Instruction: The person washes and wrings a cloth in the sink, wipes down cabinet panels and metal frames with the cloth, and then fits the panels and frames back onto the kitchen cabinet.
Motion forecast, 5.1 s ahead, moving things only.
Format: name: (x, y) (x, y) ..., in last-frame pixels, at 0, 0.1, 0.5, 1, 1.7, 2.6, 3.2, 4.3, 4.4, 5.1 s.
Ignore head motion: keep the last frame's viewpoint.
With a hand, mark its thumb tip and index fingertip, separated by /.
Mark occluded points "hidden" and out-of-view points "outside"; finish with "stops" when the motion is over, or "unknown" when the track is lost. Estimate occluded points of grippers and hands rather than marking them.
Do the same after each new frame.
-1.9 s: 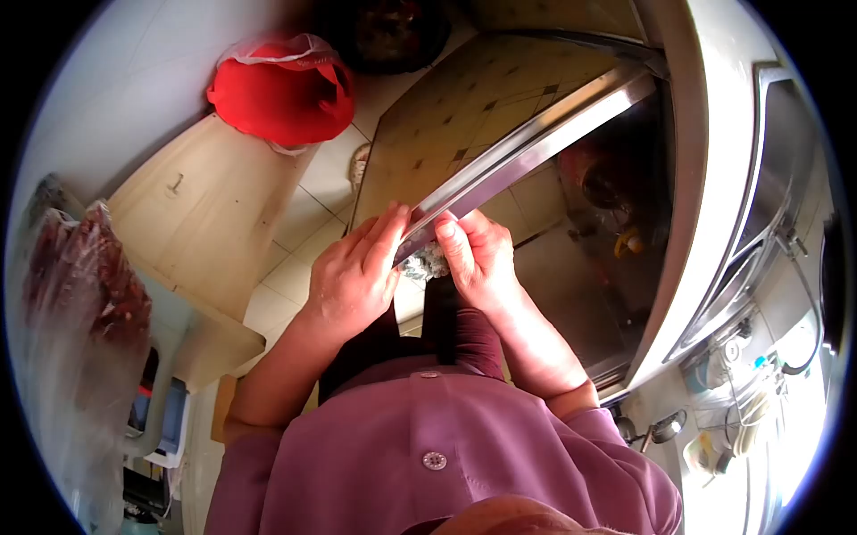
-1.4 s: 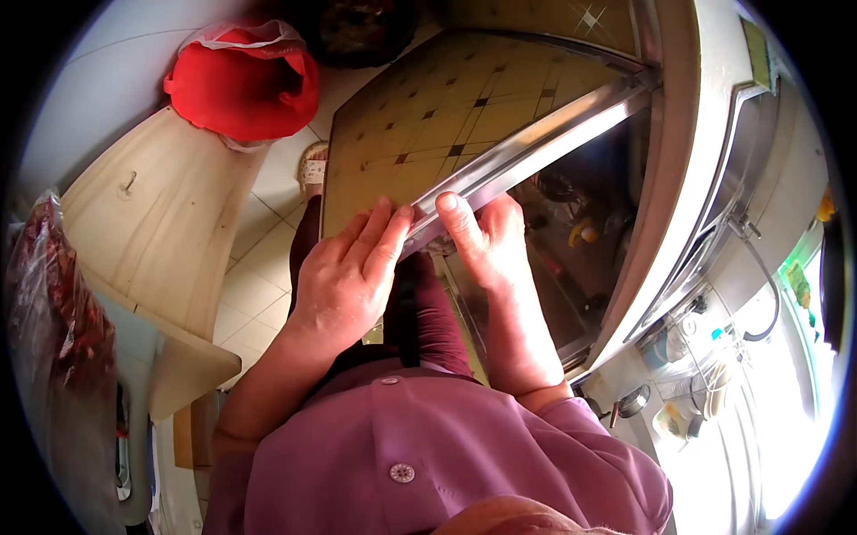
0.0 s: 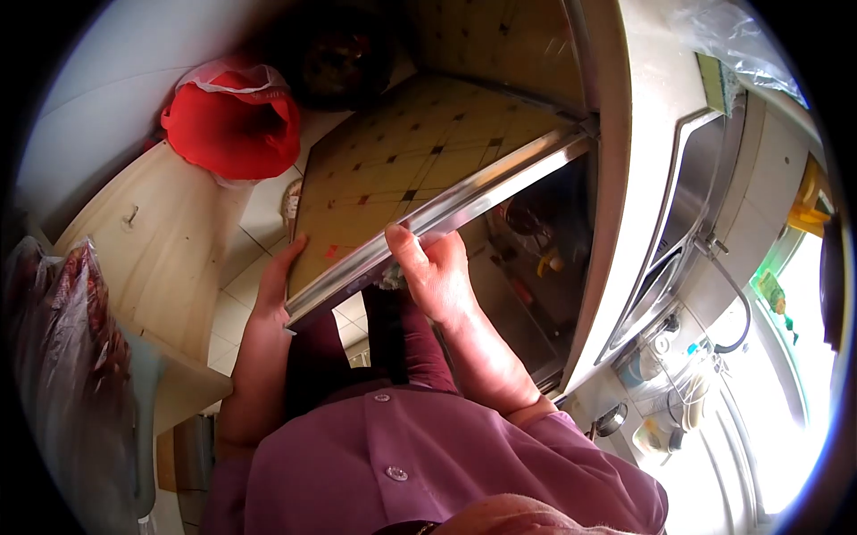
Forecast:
yellow patterned cabinet door with metal frame: (408, 174) (414, 172) (424, 182) (421, 185) (386, 191) (367, 199) (406, 176) (415, 170) (416, 168) (426, 166)
green and white checked cloth: (392, 278) (397, 282) (416, 296) (444, 266) (445, 231) (425, 235) (436, 254) hidden hidden hidden
left hand: (303, 235)/(334, 235) (310, 241)/(337, 239) (334, 258)/(357, 257) (323, 247)/(333, 265) (298, 247)/(317, 255) (285, 248)/(304, 249) (310, 245)/(331, 251) stops
right hand: (392, 230)/(408, 265) (397, 237)/(415, 272) (411, 257)/(418, 266) (446, 229)/(443, 214) (394, 263)/(415, 255) (372, 271)/(395, 260) (402, 255)/(408, 242) (430, 240)/(430, 233) (429, 240)/(429, 231) (447, 221)/(446, 216)

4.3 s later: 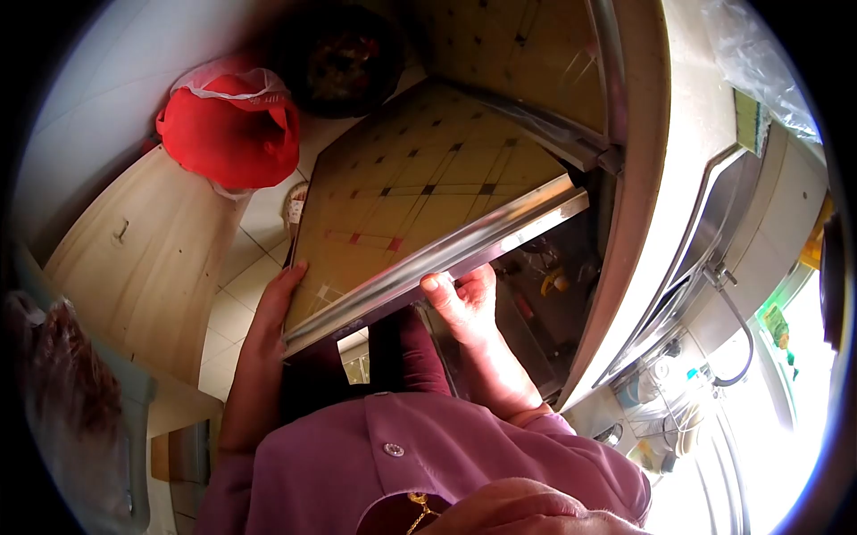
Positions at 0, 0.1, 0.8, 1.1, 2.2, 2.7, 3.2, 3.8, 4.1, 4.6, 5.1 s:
yellow patterned cabinet door with metal frame: (415, 194) (416, 192) (427, 191) (428, 195) (476, 193) (432, 195) (365, 147) (366, 148) (364, 140) (370, 143) (367, 146)
green and white checked cloth: hidden hidden hidden hidden (488, 236) (295, 281) (272, 269) (276, 272) (266, 263) (278, 273) (272, 271)
left hand: (302, 265)/(317, 268) (302, 264)/(318, 268) (305, 264)/(324, 270) (310, 267)/(330, 271) (367, 286)/(362, 253) (364, 296)/(355, 285) (370, 299)/(360, 304) (358, 295)/(341, 301) (352, 291)/(348, 279) (371, 300)/(369, 273) (355, 302)/(351, 263)
right hand: (425, 282)/(426, 271) (424, 281)/(425, 269) (445, 262)/(444, 254) (454, 264)/(452, 255) (457, 252)/(452, 253) (321, 236)/(294, 242) (310, 220)/(273, 219) (315, 222)/(278, 224) (305, 214)/(275, 216) (315, 223)/(279, 225) (307, 221)/(272, 222)

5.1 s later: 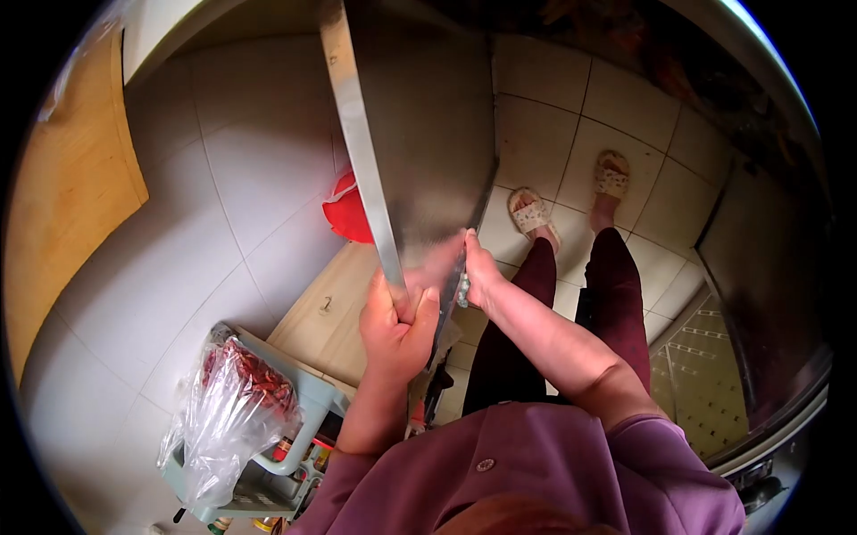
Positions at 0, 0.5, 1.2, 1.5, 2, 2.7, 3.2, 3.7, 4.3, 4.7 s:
yellow patterned cabinet door with metal frame: (422, 147) (426, 146) (460, 158) (526, 152) (569, 95) (596, 77) (591, 76) (553, 103) (590, 101) (588, 106)
green and white checked cloth: (463, 288) (463, 286) (511, 287) (548, 263) (622, 210) (642, 204) hidden hidden (646, 210) (637, 183)
left hand: (429, 291)/(397, 258) (419, 285)/(369, 231) (484, 285)/(427, 225) (556, 299)/(486, 222) (689, 290)/(605, 168) (692, 240)/(668, 121) (695, 231)/(620, 107) (711, 211)/(613, 84) (685, 97)/(515, 48) (661, 108)/(502, 41)
right hand: (469, 230)/(447, 247) (469, 225)/(446, 242) (509, 227)/(492, 243) (550, 224)/(534, 234) (690, 203)/(665, 201) (713, 199)/(686, 190) (748, 186)/(720, 158) unknown

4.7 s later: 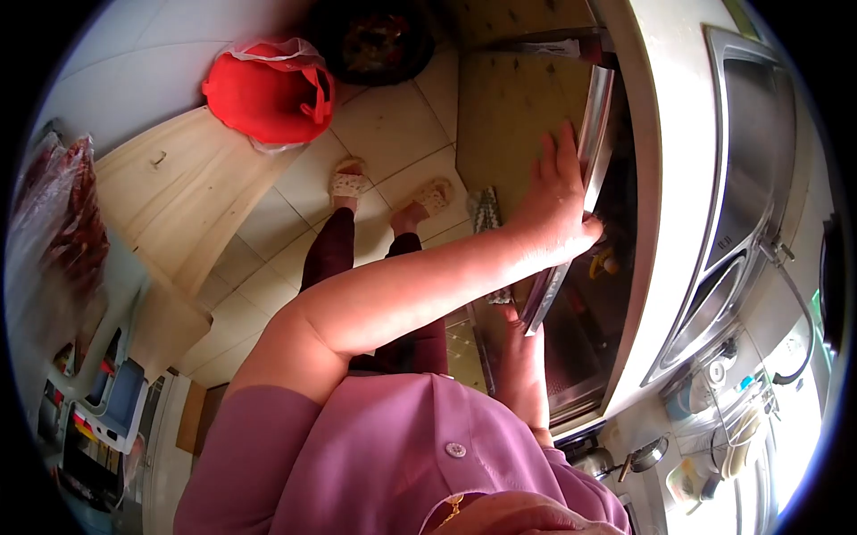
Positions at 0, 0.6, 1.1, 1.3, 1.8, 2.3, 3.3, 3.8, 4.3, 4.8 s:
yellow patterned cabinet door with metal frame: (520, 167) (503, 174) (465, 137) (469, 125) (460, 127) (452, 142) (463, 133) (421, 162) (427, 154) (419, 164)
green and white checked cloth: (487, 221) (434, 274) (373, 278) (401, 285) (521, 203) (451, 203) (382, 207) hidden hidden hidden
left hand: (585, 215)/(558, 126) (555, 205)/(551, 115) (508, 158)/(525, 87) (510, 153)/(527, 74) (494, 210)/(508, 135) (482, 204)/(503, 124) (530, 175)/(496, 115) (507, 131)/(496, 85) (516, 126)/(512, 108) (514, 158)/(517, 135)
right hand: (537, 260)/(526, 249) (440, 263)/(429, 261) (363, 228)/(349, 235) (395, 246)/(390, 244) (553, 186)/(519, 165) (411, 253)/(399, 257) (405, 241)/(383, 246) (380, 222)/(354, 220) (385, 222)/(364, 213) (410, 200)/(396, 204)

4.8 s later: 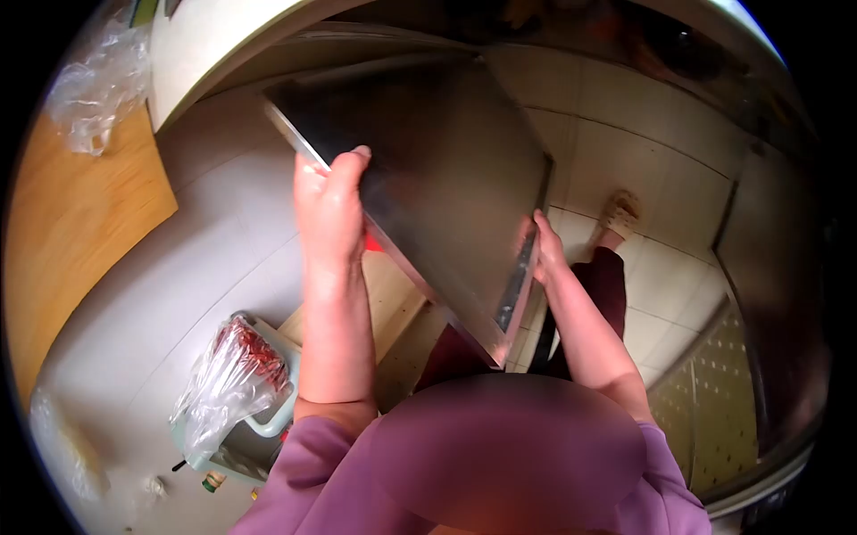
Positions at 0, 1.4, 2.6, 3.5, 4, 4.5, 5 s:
yellow patterned cabinet door with metal frame: (435, 194) (402, 161) (410, 151) (429, 152) (439, 150) (438, 154) (444, 161)
left hand: (363, 149)/(352, 132) (311, 126)/(305, 106) (349, 136)/(340, 113) (369, 102)/(360, 84) (383, 105)/(375, 87) (379, 100)/(369, 89) (387, 114)/(392, 116)
right hand: (538, 210)/(525, 224) (475, 222)/(458, 233) (488, 216)/(471, 225) (493, 208)/(478, 218) (497, 210)/(478, 218) stops

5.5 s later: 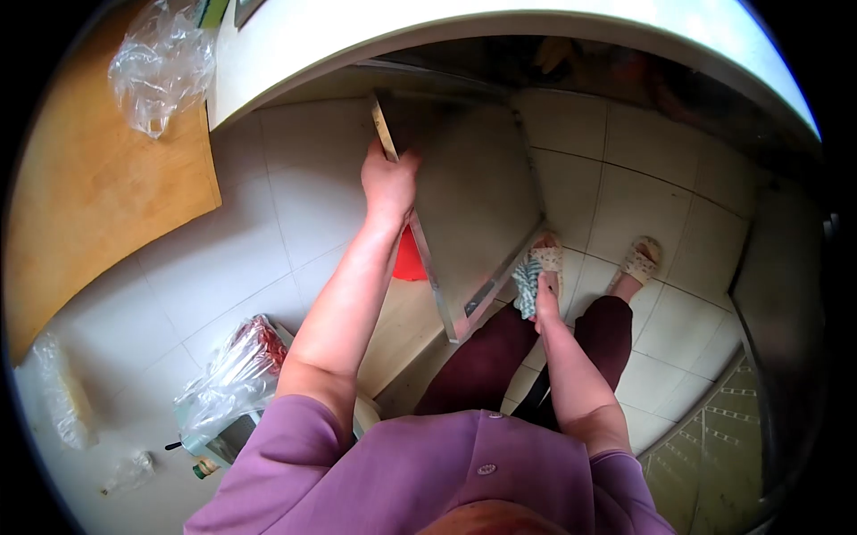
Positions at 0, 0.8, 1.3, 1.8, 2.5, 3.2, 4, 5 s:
yellow patterned cabinet door with metal frame: (469, 201) (485, 212) (487, 215) (508, 253) (489, 328) (483, 332) (465, 325) (472, 325)
green and white checked cloth: (528, 285) (621, 319) (617, 322) (654, 318) (526, 309) (479, 366) (570, 237) (474, 315)
left hand: (412, 149)/(405, 139) (454, 164)/(443, 146) (458, 165)/(444, 148) (486, 286)/(477, 262) (489, 385)/(491, 362) (488, 406)/(486, 391) (471, 396)/(466, 378) (458, 394)/(463, 383)
right hand: (543, 271)/(529, 287) (622, 329)/(618, 327) (618, 333)/(617, 328) (659, 332)/(656, 324) (532, 342)/(530, 325) (503, 387)/(497, 373) (567, 255)/(575, 244) (482, 335)/(483, 319)

